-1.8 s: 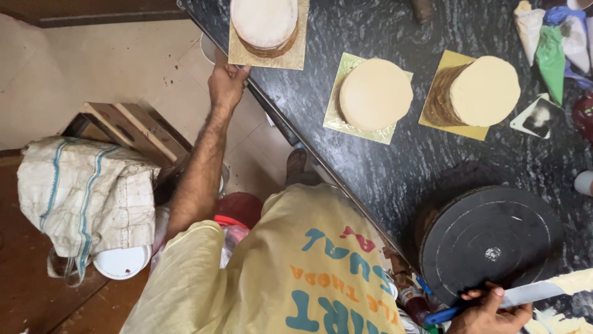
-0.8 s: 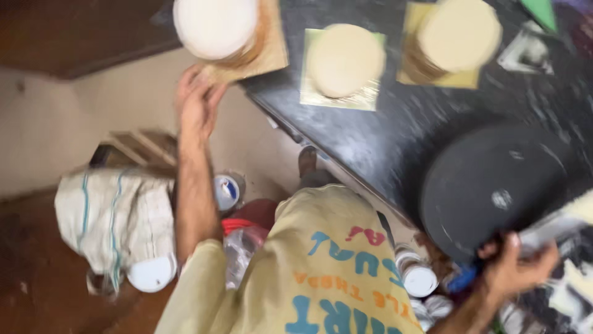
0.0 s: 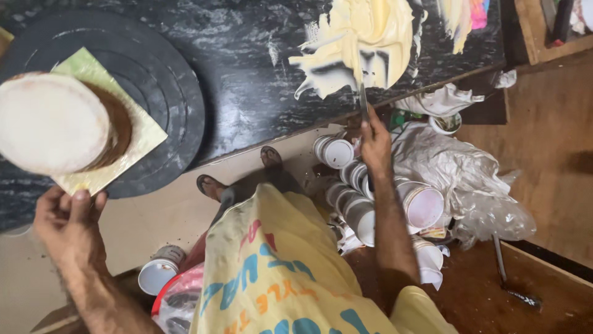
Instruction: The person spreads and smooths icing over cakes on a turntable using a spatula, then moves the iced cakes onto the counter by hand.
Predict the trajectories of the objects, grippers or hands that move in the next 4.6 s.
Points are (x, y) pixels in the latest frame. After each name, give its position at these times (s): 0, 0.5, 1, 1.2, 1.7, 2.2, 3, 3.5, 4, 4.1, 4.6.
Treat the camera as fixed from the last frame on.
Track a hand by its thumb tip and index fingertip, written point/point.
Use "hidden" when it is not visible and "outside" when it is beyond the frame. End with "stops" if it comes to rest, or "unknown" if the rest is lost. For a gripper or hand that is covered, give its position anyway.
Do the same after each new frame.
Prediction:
round layer cake on gold board: (69, 123) (77, 109) (151, 76) (152, 70) (160, 67) (171, 70) (169, 46) (166, 51) (172, 69) (175, 70) (191, 66)
black round turntable: (97, 102) (97, 102) (124, 104) (119, 110) (125, 102) (135, 98) (140, 90) (154, 84) (158, 89) (159, 87) (161, 84)
blue-handled icing spatula: (363, 100) (359, 84) (313, 110) (249, 69) (226, 110) (245, 106) (220, 110) (217, 112) (232, 109) (232, 119) (258, 87)
left hand: (81, 198)/(66, 188) (88, 176)/(61, 157) (138, 143)/(97, 130) (128, 134)/(83, 133) (171, 147)/(153, 142) (162, 141)/(145, 139) (197, 147)/(184, 138) (96, 123)/(97, 121) (97, 109)/(85, 104) (126, 127)/(110, 124) (122, 133)/(107, 129)
right hand: (361, 126)/(367, 107) (361, 114)/(358, 92) (323, 131)/(318, 106) (278, 129)/(268, 95) (249, 139)/(223, 119) (272, 138)/(244, 115) (247, 140)/(223, 116) (241, 142)/(216, 119) (260, 143)/(241, 121) (257, 150)/(238, 128) (270, 130)/(247, 102)

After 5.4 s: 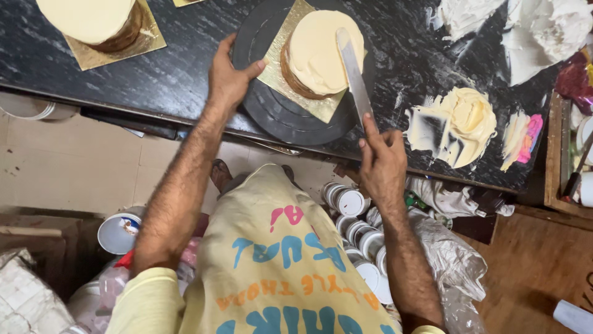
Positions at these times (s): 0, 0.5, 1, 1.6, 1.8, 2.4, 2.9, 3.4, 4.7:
round layer cake on gold board: (321, 56) (306, 68) (330, 69) (331, 72) (327, 73) (337, 72) (380, 79) stops
black round turntable: (304, 69) (301, 76) (307, 73) (312, 74) (311, 78) (319, 75) (345, 77) stops
blue-handled icing spatula: (365, 109) (335, 128) (297, 126) (389, 119) (366, 111) (347, 112) (397, 171) (400, 162) (369, 148)
left hand: (263, 67)/(235, 40) (293, 163)/(264, 135) (282, 139)/(259, 114) (265, 111)/(208, 61) (289, 130)/(234, 62) (291, 115)/(226, 60) (210, 113)/(154, 85) (222, 93)/(214, 76) (251, 90)/(244, 77)
right hand: (363, 141)/(366, 115) (338, 164)/(337, 136) (312, 162)/(312, 131) (371, 135)/(390, 116) (345, 125)/(368, 107) (321, 128)/(359, 105) (391, 191)/(403, 174) (390, 179)/(408, 170) (377, 163)/(380, 149)

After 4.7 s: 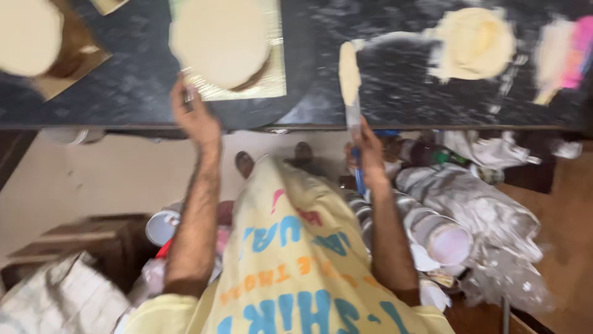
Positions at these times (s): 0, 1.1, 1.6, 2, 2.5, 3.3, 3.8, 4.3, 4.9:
round layer cake on gold board: (223, 42) (228, 23) (253, 27) (253, 27) (254, 46) (252, 38) (260, 39) (305, 35) (239, 54)
black round turntable: (227, 51) (235, 36) (258, 40) (258, 40) (252, 61) (237, 35) (248, 33) (294, 42) (245, 66)
blue-handled icing spatula: (353, 119) (378, 122) (422, 110) (458, 103) (407, 145) (247, 16) outside (386, 100) (455, 93)
left hand: (194, 87)/(186, 75) (188, 84)/(176, 37) (257, 166)/(253, 136) (238, 184)/(230, 176) (226, 117)/(219, 113) (235, 78)/(222, 79) (234, 65)/(217, 61) (241, 20)/(228, 21) (185, 85)/(171, 90)
right hand: (363, 134)/(367, 117) (381, 149)/(379, 140) (410, 142)/(414, 131) (458, 131)/(466, 108) (410, 157)/(405, 141) (263, 3)/(240, 8) (256, 5)/(232, 10) (454, 163)/(391, 128) (465, 115)/(469, 98)

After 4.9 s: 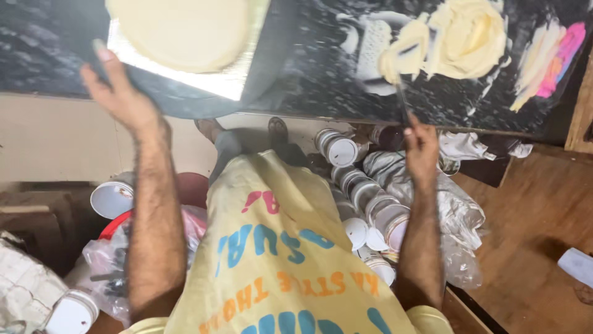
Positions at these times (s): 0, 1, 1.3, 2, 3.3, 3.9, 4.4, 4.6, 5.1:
round layer cake on gold board: (183, 30) (231, 49) (255, 53) (322, 32) (245, 27) (235, 37) (235, 37) (248, 51) (330, 65)
black round turntable: (190, 45) (223, 66) (236, 47) (301, 14) (264, 40) (266, 47) (266, 47) (267, 64) (316, 53)
blue-handled icing spatula: (405, 107) (407, 140) (446, 47) (268, 43) (458, 101) (447, 116) (447, 125) (415, 134) (482, 114)
left hand: (109, 55)/(91, 56) (233, 116)/(201, 89) (226, 107)/(187, 87) (268, 98)/(253, 87) (170, 63)/(142, 59) (153, 79)/(124, 72) (169, 77)/(139, 72) (175, 72)/(146, 64) (289, 123)/(268, 105)
right hand: (410, 130)/(415, 114) (415, 152)/(411, 132) (464, 70)/(459, 37) (287, 46)/(262, 41) (452, 120)/(458, 106) (450, 135)/(454, 121) (439, 144)/(445, 126) (422, 151)/(422, 136) (506, 137)/(490, 85)

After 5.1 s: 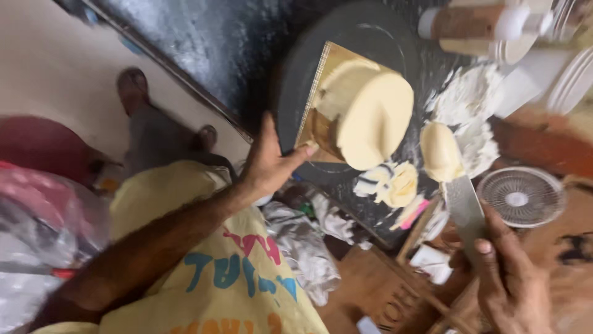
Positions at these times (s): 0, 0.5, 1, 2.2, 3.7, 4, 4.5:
round layer cake on gold board: (361, 113) (381, 105) (380, 97) (380, 94) (375, 113) (389, 106) (384, 103)
black round turntable: (352, 95) (362, 78) (364, 68) (410, 119) (358, 104) (366, 83) (364, 82)
blue-handled icing spatula: (468, 218) (413, 110) (410, 92) (364, 178) (469, 219) (442, 129) (416, 95)
left hand: (308, 144)/(287, 111) (316, 144)/(294, 107) (314, 132)/(295, 97) (274, 70)/(275, 49) (327, 149)/(308, 110) (332, 151)/(307, 112) (326, 141)/(309, 112)
right hand: (480, 241)/(478, 202) (449, 142)/(413, 107) (450, 116)/(405, 94) (365, 191)/(370, 181) (481, 232)/(482, 200) (479, 164)/(449, 128) (444, 118)/(409, 95)

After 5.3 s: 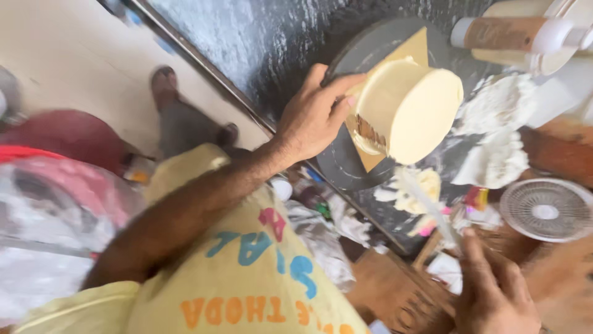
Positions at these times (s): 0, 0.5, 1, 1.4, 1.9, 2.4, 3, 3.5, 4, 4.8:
round layer cake on gold board: (406, 111) (412, 107) (424, 107) (424, 107) (424, 106) (432, 124) (442, 123) (443, 133) (435, 112) (431, 124)
black round turntable: (389, 104) (418, 131) (431, 133) (431, 133) (407, 111) (410, 100) (422, 96) (419, 120) (419, 115) (437, 137)
blue-handled icing spatula: (445, 227) (393, 203) (396, 191) (393, 196) (412, 231) (499, 144) (495, 107) (488, 247) (385, 202) (385, 203)
left hand: (349, 102)/(361, 73) (323, 91)/(326, 61) (333, 83)/(330, 46) (338, 84)/(338, 47) (342, 106)/(316, 65) (375, 154)/(361, 118) (379, 147)/(357, 106) (408, 80)/(397, 46) (360, 168)/(341, 137) (344, 111)/(331, 91)
right hand: (459, 269)/(447, 233) (387, 210)/(395, 203) (390, 204)/(397, 195) (377, 209)/(388, 199) (415, 239)/(417, 222) (541, 186)/(509, 146) (524, 132)/(492, 106) (487, 252)/(472, 215) (367, 225)/(385, 208) (385, 210)/(399, 187)

